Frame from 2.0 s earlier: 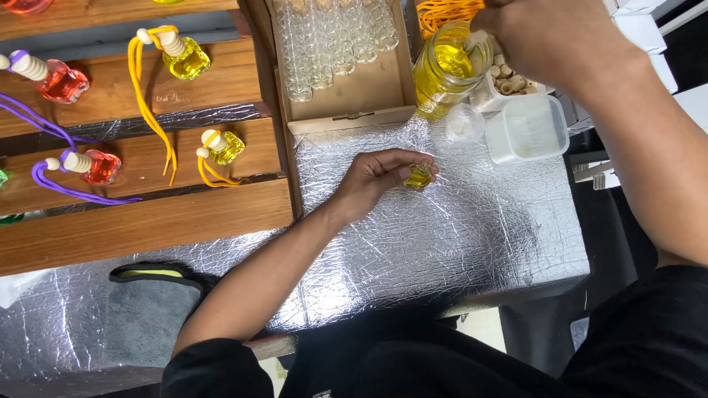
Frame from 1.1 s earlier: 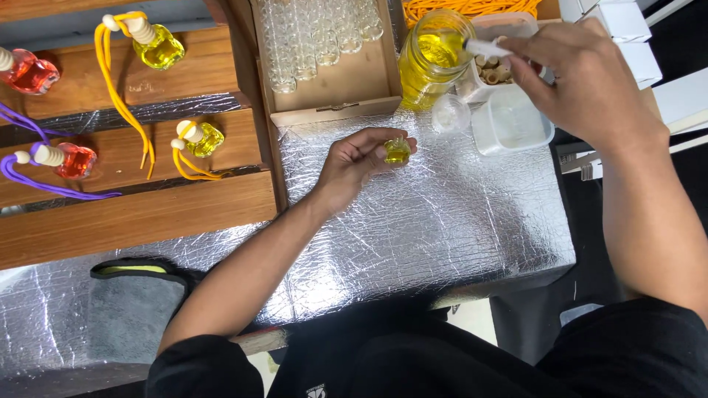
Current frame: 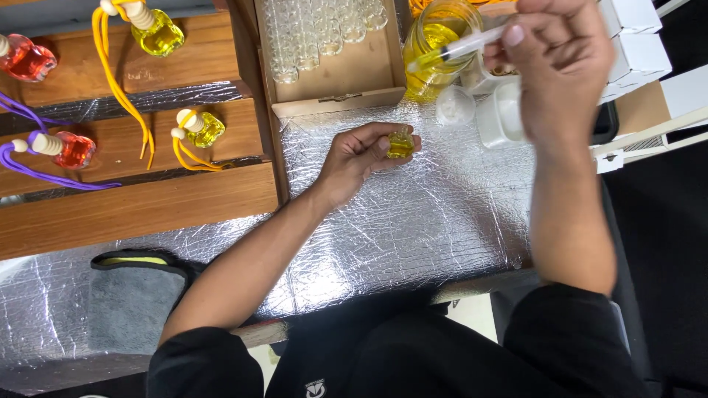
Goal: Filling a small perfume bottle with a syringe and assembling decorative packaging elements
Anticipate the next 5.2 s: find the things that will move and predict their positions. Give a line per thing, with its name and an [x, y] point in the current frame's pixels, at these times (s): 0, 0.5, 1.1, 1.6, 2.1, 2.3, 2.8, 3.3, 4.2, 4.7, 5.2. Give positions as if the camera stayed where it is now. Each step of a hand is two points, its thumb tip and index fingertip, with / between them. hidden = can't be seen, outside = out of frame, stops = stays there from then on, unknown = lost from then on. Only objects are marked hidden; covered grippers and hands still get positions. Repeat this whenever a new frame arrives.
small glass perfume bottle with yellow liquid: [399, 145] [403, 148] [410, 156] [407, 151] stops
clear plastic syringe: [459, 48] [455, 93] [443, 102] [433, 96] [431, 99] [432, 98] [430, 98] [429, 102] stops
left hand: [390, 144]/[405, 128] [395, 146]/[412, 132] [400, 154]/[415, 139] [398, 150]/[411, 134] [398, 151]/[408, 135] [395, 150]/[408, 130] [395, 151]/[406, 132] stops
right hand: [508, 22]/[525, 10] [478, 62]/[486, 54] [470, 71]/[477, 68] [437, 98]/[459, 64] [428, 113]/[461, 61] [428, 111]/[472, 53] [426, 113]/[476, 47] [423, 120]/[461, 77] stops

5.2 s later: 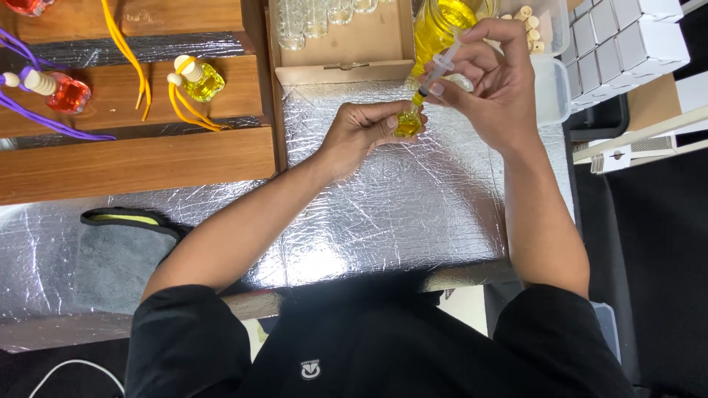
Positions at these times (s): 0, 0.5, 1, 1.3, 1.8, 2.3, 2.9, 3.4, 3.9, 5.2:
right hand: [430, 89]/[468, 41] [430, 88]/[466, 42] [430, 88]/[466, 44] [430, 89]/[465, 46] [431, 88]/[465, 48] [430, 89]/[464, 48] [430, 89]/[463, 51] [432, 88]/[462, 53] stops

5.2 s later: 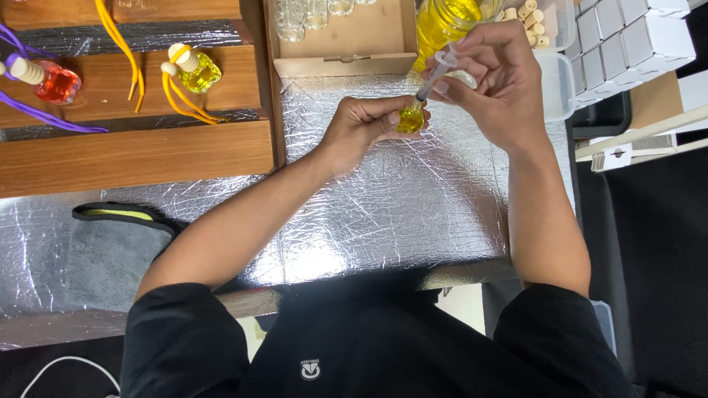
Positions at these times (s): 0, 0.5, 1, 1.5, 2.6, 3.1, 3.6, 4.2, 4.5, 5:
clear plastic syringe: [437, 71] [436, 73] [436, 75] [435, 76] [428, 80] [540, 31] hidden hidden hidden hidden
right hand: [435, 83]/[464, 48] [436, 85]/[463, 50] [435, 87]/[462, 52] [435, 90]/[460, 56] [428, 87]/[453, 62] [539, 30]/outside [523, 91]/[539, 74] [464, 72]/[475, 65] [458, 71]/[470, 76] [462, 82]/[466, 90]

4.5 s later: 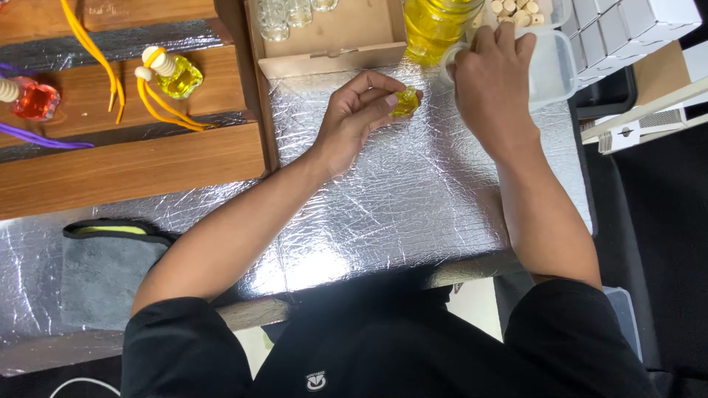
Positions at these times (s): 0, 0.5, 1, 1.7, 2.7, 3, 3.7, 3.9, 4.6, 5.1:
small glass perfume bottle with yellow liquid: [405, 102] [404, 105] [404, 102] [406, 101] [396, 95] [389, 87] stops
tiny clear plastic bottle plug: hidden hidden hidden [441, 58] [398, 78] [390, 70] stops
left hand: [396, 102]/[400, 90] [395, 105]/[400, 94] [395, 103]/[400, 92] [394, 101]/[401, 89] [387, 97]/[384, 88] [378, 90]/[373, 84] [377, 88]/[369, 84] [377, 90]/[369, 84] [375, 90]/[369, 86] [373, 86]/[392, 83]
right hand: [452, 60]/[465, 65] [457, 71]/[462, 79] [446, 72]/[449, 80] [448, 46]/[444, 47] [406, 82]/[397, 69] [389, 123]/[388, 65] [373, 107]/[390, 62] [374, 107]/[394, 61] [373, 107]/[389, 69] [374, 106]/[395, 62]

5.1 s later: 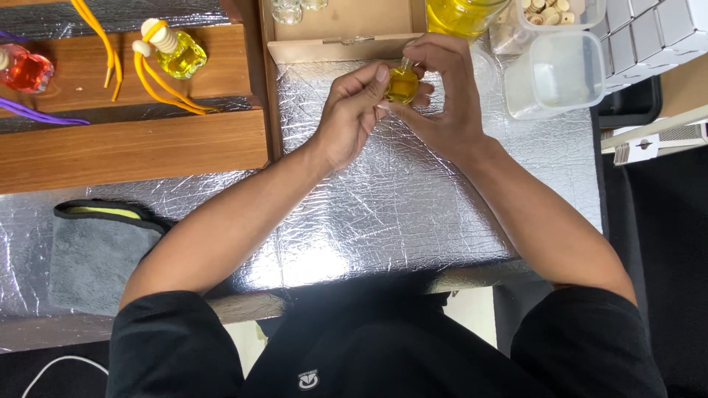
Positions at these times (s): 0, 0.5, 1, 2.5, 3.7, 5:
small glass perfume bottle with yellow liquid: [403, 84] [402, 86] [398, 89] [396, 95] [381, 96] [387, 108]
grey cleaning cloth with black trim: [100, 254] [100, 254] [100, 254] [100, 254] [129, 238] [377, 165]
tiny clear plastic bottle plug: [407, 62] [407, 64] [402, 69] [396, 77] [384, 75] hidden
left hand: [384, 78]/[405, 75] [385, 76]/[410, 83] [384, 80]/[407, 84] [379, 77]/[407, 87] [160, 272]/[178, 266] [338, 122]/[354, 82]
right hand: [384, 98]/[411, 53] [382, 100]/[411, 56] [383, 103]/[403, 61] [383, 109]/[394, 66] [364, 110]/[387, 71] [377, 130]/[383, 70]

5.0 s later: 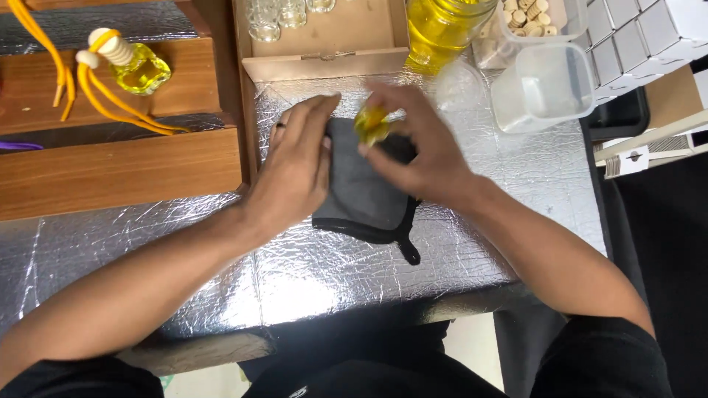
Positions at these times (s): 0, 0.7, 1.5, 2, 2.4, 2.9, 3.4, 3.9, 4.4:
small glass perfume bottle with yellow liquid: [373, 124] [387, 124] [376, 120] [357, 138] [357, 134] [359, 132] [367, 141] [360, 134] [366, 140]
grey cleaning cloth with black trim: [365, 186] [375, 180] [371, 171] [362, 169] [364, 169] [361, 170] [368, 174] [362, 173] [363, 175]
left hand: [321, 141]/[337, 98] [343, 157]/[331, 154] [340, 140]/[315, 108] [305, 133]/[329, 127] [334, 138]/[341, 136] [344, 146]/[330, 145] [342, 147]/[335, 148] [333, 137]/[331, 143] [341, 149]/[335, 142]
right hand: [363, 148]/[366, 85] [383, 150]/[375, 106] [361, 144]/[373, 104] [351, 160]/[349, 117] [360, 148]/[362, 122] [365, 138]/[361, 137] [366, 164]/[387, 125] [371, 148]/[375, 133] [374, 158]/[377, 123]

